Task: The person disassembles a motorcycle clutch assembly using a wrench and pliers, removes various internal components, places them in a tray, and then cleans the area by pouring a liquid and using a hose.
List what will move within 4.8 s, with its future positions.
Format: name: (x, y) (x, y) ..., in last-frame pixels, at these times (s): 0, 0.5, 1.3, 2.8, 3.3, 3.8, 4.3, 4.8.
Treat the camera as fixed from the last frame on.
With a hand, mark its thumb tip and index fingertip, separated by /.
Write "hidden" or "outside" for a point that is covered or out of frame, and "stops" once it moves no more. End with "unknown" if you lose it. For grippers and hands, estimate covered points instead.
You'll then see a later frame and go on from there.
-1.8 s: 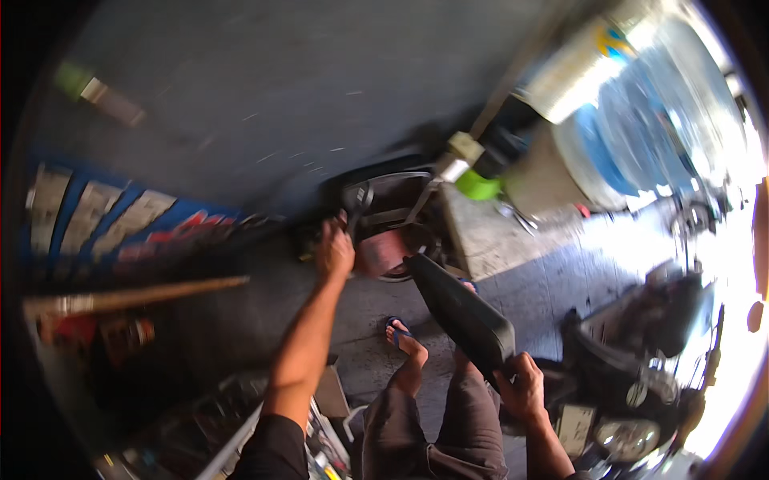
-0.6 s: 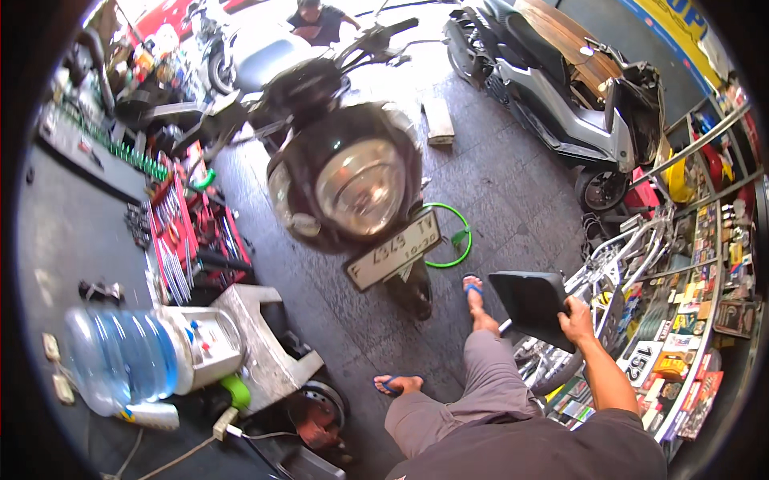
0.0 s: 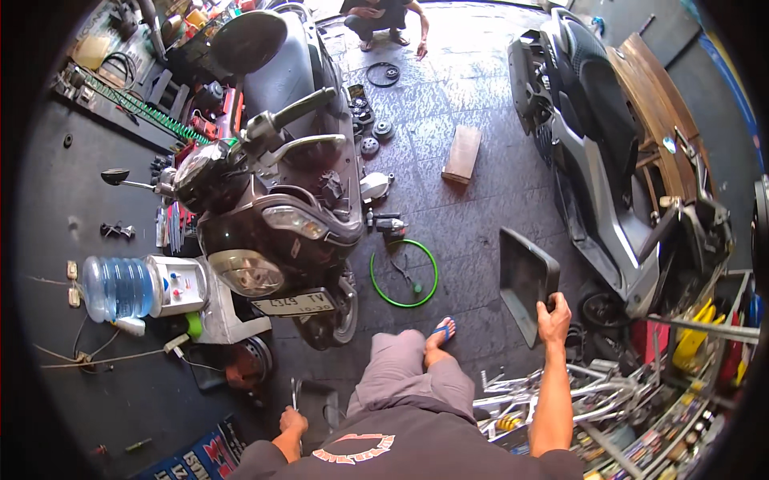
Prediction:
black plastic tray: (527, 283) (514, 120) (428, 44) (392, 135) (386, 120) (389, 136) (438, 176) (494, 188)
gray metal tray: (318, 406) (395, 313) (435, 142) (431, 212) stops
large flat ring wrench: (294, 396) (385, 344) (444, 217) (482, 244) hidden hidden hidden (520, 204)
yellow-handled screwdriver: hidden hidden hidden (490, 221) hidden hidden hidden (512, 167)
left hand: (299, 418)/(291, 412) (395, 361)/(388, 364) (471, 207)/(465, 217) (473, 248)/(475, 248) (512, 201)/(516, 203) (504, 177)/(509, 178) (501, 193)/(502, 186) (511, 200)/(513, 195)
right hand: (541, 304)/(550, 303) (544, 148)/(551, 145) (455, 44)/(455, 41) (383, 94)/(373, 98) (387, 91)/(381, 93) (379, 94)/(371, 98) (404, 157)/(398, 162) (449, 178)/(449, 182)

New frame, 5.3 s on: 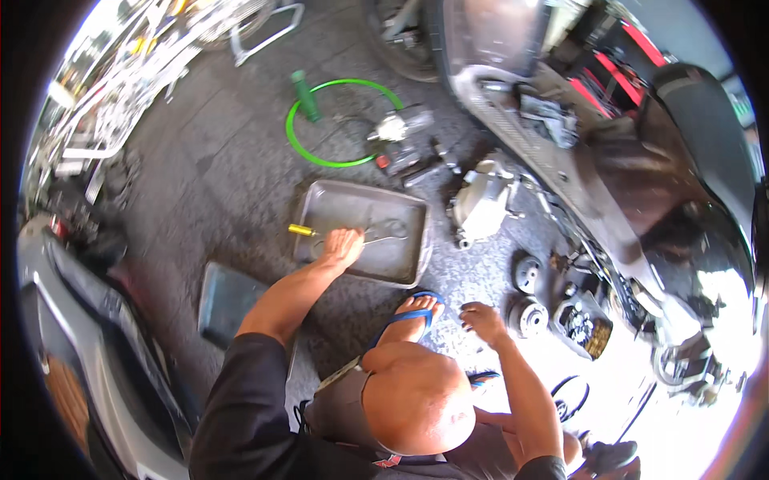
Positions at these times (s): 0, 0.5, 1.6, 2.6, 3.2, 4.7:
large flat ring wrench: (367, 238) (399, 240) (553, 347) (529, 407) (537, 408) (562, 394)
yellow-handled screwdriver: (303, 230) (333, 205) stops
cut-open black jug holding parts: (580, 326) (580, 326) (580, 326) (572, 356) (572, 357) (587, 302)
dark wooden block: hidden hidden (577, 274) (586, 282) (575, 254) (529, 378)
left hand: (359, 246)/(354, 233) (378, 253)/(371, 238) (454, 271)/(461, 261) (598, 308)/(594, 276) (589, 286)/(587, 259) (495, 378)/(538, 372)
right hand: (461, 316)/(461, 311) (425, 289)/(420, 285) (552, 329)/(561, 333) (544, 389)/(533, 395) (548, 390)/(541, 390) (566, 388)/(556, 397)

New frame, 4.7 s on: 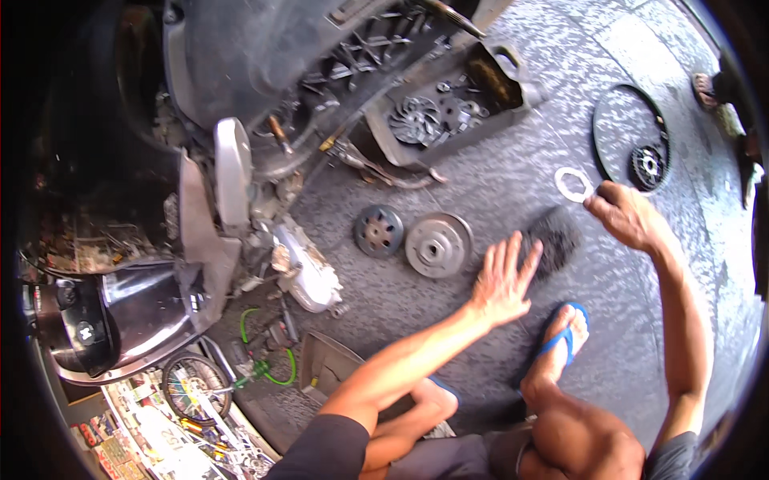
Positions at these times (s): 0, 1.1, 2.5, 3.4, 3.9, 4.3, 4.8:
large flat ring wrench: (601, 202) (470, 273) (485, 247) (550, 272) (693, 320) (630, 231) (631, 231)
round clutch pulley assembly: (437, 245) (445, 238) (481, 293) (514, 324) (581, 382) (570, 315) (577, 315)
left hand: (527, 298)/(539, 238) (423, 233)/(418, 229) (481, 315)/(455, 289) (492, 293)/(512, 292) (513, 462)/(561, 392) (529, 291)/(544, 268) (555, 285)/(564, 268)
right hand: (587, 199)/(603, 208) (462, 266)/(472, 268) (480, 270)/(500, 279) (555, 290)/(509, 299) (639, 305)/(595, 284) (599, 300)/(567, 299) (601, 296)/(572, 294)

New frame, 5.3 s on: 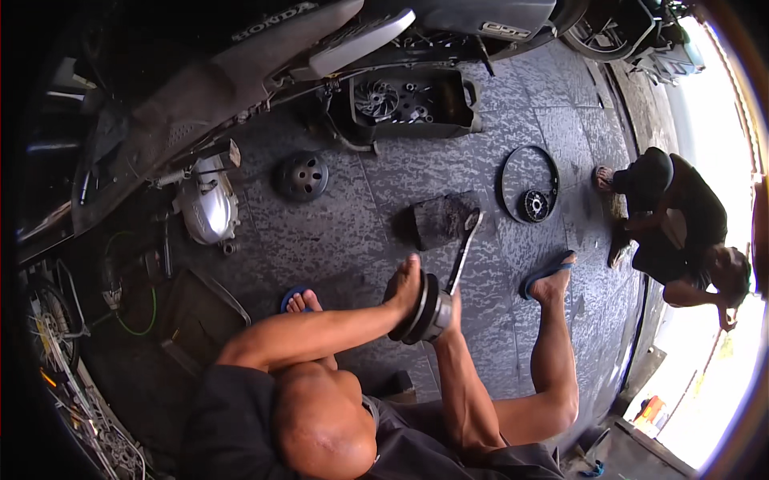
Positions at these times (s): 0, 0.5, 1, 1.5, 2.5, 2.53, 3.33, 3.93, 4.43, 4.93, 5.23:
large flat ring wrench: (461, 260) (437, 276) (442, 277) (444, 276) (445, 279) (444, 280) (425, 244) (215, 286) (196, 311) stops
dark wooden block: (446, 220) (446, 220) (446, 220) (446, 220) (446, 220) (446, 220) (446, 220) (446, 220) (452, 239) (441, 166) (441, 166)
round clutch pulley assembly: (423, 307) (398, 326) (416, 328) (412, 326) (420, 333) (419, 332) (394, 292) (385, 290) (401, 283) stops
left hand: (413, 260)/(424, 272) (389, 279)/(401, 300) (403, 367)/(425, 290) (430, 317)/(407, 294) (406, 369)/(425, 295) (407, 366)/(422, 292) (392, 277)/(383, 276) (226, 292)/(219, 292) (198, 310)/(185, 306) (214, 303)/(208, 295) (287, 273)/(278, 242)
right hand: (455, 280)/(422, 281) (423, 299)/(392, 303) (433, 290)/(403, 291) (443, 293)/(403, 292) (448, 293)/(404, 293) (449, 293)/(404, 294) (406, 273)/(416, 275) (382, 313)/(404, 264) (435, 254)/(451, 244) (472, 224)/(469, 218) (615, 238)/(609, 227)

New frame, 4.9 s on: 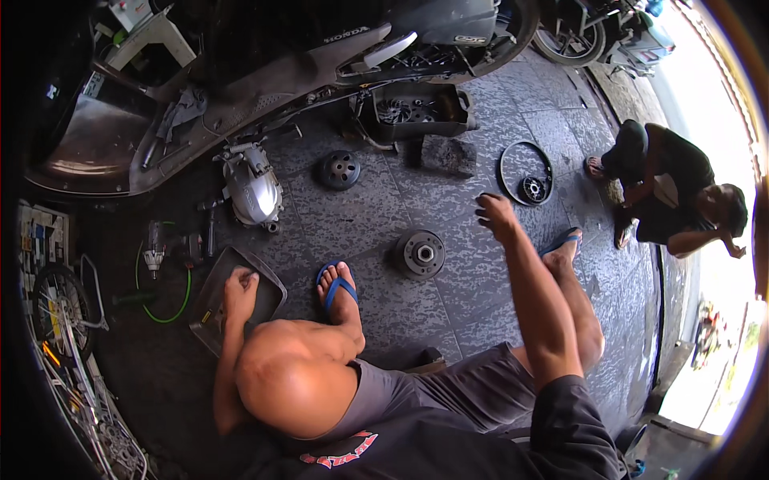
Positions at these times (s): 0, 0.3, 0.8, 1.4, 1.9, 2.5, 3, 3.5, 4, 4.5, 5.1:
round clutch pulley assembly: (421, 254) (421, 254) (412, 253) (424, 262) (425, 262) (426, 261) (426, 261) (425, 261) (425, 257) (420, 247) (385, 229)
left hand: (252, 276)/(245, 272) (333, 204)/(325, 188) (424, 214)/(406, 224) (422, 223)/(416, 236) (423, 223)/(418, 234) (423, 223)/(417, 234) (422, 223)/(417, 233) (422, 221)/(416, 233) (420, 217)/(415, 231) (418, 200)/(409, 215) (376, 173)/(364, 193)
right hand: (476, 195)/(474, 195) (590, 172)/(586, 169) (476, 233)/(476, 225) (421, 270)/(438, 258) (422, 265)/(437, 247) (428, 268)/(434, 241) (422, 263)/(433, 240) (414, 279)/(434, 239) (414, 276)/(434, 237) (416, 269)/(431, 225) (387, 225)/(396, 194)

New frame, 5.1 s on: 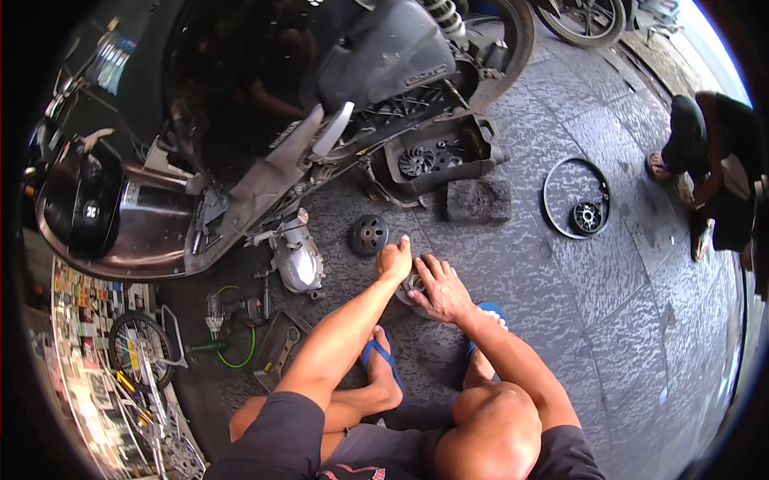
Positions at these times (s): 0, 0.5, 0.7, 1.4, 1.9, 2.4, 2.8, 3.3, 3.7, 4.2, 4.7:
round clutch pulley assembly: (418, 293) (433, 289) (424, 290) (424, 290) (424, 290) (424, 290) (424, 290) (424, 290) (423, 287) (405, 281) (380, 263)
clutch shoe plate: (416, 288) (431, 289) (429, 286) (353, 284) (354, 283) (360, 276) (415, 253) (533, 230) (518, 228) stops
large coil spring: hidden hidden hidden (428, 291) (518, 201) (520, 171) stops
left hand: (407, 235)/(402, 255) (428, 266)/(422, 257) (441, 312)/(439, 264) (325, 268)/(361, 259) (329, 271)/(362, 259) (342, 260)/(375, 254) (405, 233)/(435, 241) (413, 289)/(411, 290) (414, 295)/(412, 293) (399, 278)/(403, 279) (378, 263)/(410, 253)
right hand: (412, 293)/(421, 259) (474, 184)/(480, 192) (463, 146)/(471, 154) (427, 311)/(426, 273) (514, 199)/(533, 179) (509, 170)/(533, 147) (422, 286)/(434, 227) (526, 250)/(555, 219) (429, 319)/(436, 267) (428, 308)/(428, 257) (413, 301)/(417, 244)

